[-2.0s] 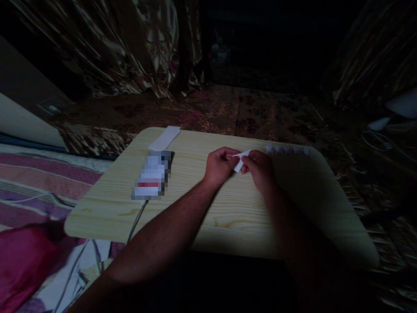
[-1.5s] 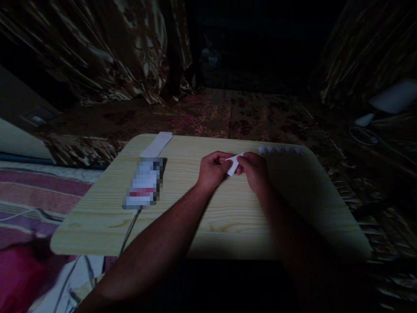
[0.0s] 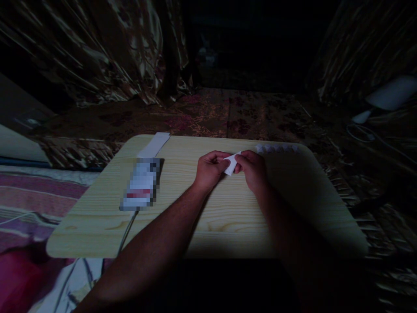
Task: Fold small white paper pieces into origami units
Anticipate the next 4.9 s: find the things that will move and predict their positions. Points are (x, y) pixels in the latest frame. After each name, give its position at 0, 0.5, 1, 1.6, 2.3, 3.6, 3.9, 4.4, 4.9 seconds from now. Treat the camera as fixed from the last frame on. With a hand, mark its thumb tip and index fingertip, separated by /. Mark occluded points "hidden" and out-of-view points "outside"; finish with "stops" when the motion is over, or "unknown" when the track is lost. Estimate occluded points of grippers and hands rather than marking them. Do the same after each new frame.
right hand: (236, 155)/(237, 159) (245, 151)/(246, 157) (238, 154)/(239, 159) (241, 152)/(241, 157) (234, 157)/(235, 161) (235, 159)/(236, 152) (235, 160)/(233, 155) (235, 160)/(235, 161) (235, 160)/(235, 161)

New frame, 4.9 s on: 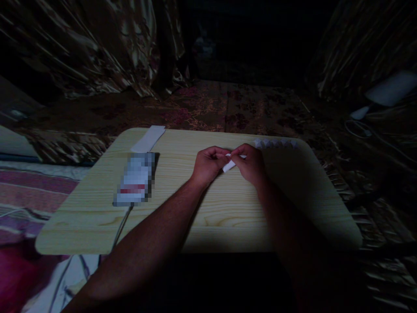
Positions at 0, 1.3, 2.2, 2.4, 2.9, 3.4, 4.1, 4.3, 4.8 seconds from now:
small folded white paper: (231, 163) (230, 163) (227, 155) (228, 155) (225, 155) (224, 153) (224, 152) stops
left hand: (233, 158)/(229, 155) (233, 158)/(229, 156) (226, 152)/(222, 147) (225, 152)/(221, 147) (224, 151)/(220, 148) (221, 150)/(218, 147) (220, 150)/(216, 147) stops
right hand: (233, 155)/(233, 155) (232, 156)/(233, 156) (234, 149)/(238, 155) (239, 145)/(236, 152) (228, 151)/(230, 159) (223, 157)/(225, 164) (221, 159)/(222, 165) stops

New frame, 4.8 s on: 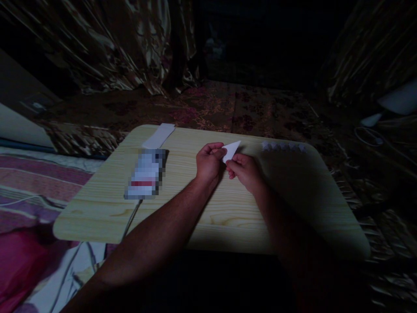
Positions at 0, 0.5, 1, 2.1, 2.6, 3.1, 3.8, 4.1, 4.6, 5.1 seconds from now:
small folded white paper: (231, 150) (235, 151) (232, 151) (235, 154) (233, 160) stops
left hand: (227, 149)/(222, 146) (230, 152)/(225, 148) (228, 152)/(222, 148) (233, 155)/(230, 150) (232, 156)/(231, 152) (233, 154)/(232, 152) (238, 156)/(235, 146) (237, 155)/(234, 152) (234, 154)/(230, 151) (235, 154)/(230, 152)
right hand: (226, 162)/(229, 167) (227, 159)/(226, 162) (224, 160)/(227, 169) (237, 154)/(239, 160) (239, 157)/(234, 154) (241, 161)/(235, 161) (238, 157)/(239, 158) (238, 158)/(240, 156) stops

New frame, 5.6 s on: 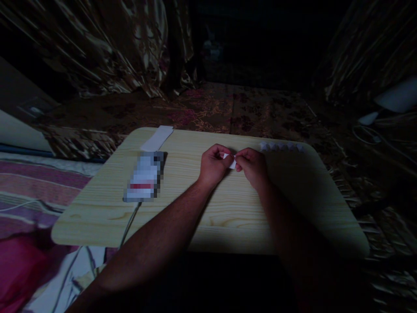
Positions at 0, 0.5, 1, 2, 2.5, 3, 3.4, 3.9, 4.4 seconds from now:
left hand: (234, 157)/(230, 155) (235, 159)/(229, 155) (236, 157)/(232, 158) (233, 154)/(229, 157) (231, 153)/(229, 158) (233, 154)/(228, 160) (235, 156)/(227, 163) stops

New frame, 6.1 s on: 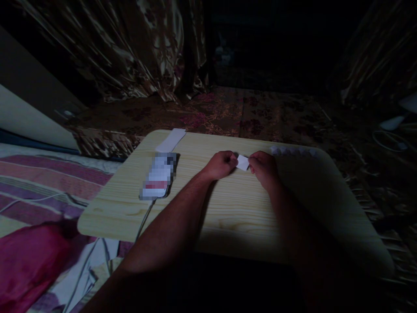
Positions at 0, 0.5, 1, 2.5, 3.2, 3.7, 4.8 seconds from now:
left hand: (238, 161)/(236, 165) (237, 162)/(236, 164) (236, 162)/(235, 164) (238, 159)/(234, 161) (235, 151)/(234, 154) (242, 157)/(240, 158) (242, 160)/(243, 157)

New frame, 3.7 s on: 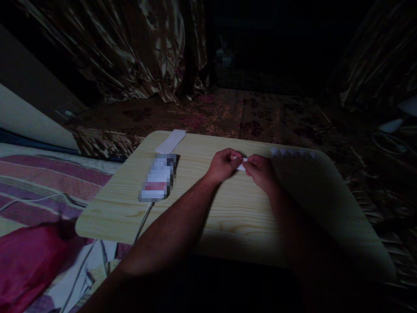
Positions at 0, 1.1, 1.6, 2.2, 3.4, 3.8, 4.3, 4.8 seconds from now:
right hand: (244, 163)/(246, 167) (247, 161)/(248, 163) (245, 163)/(245, 157) (249, 155)/(251, 160) (246, 158)/(249, 151) (246, 160)/(245, 151) (248, 162)/(243, 157) (252, 162)/(249, 160)

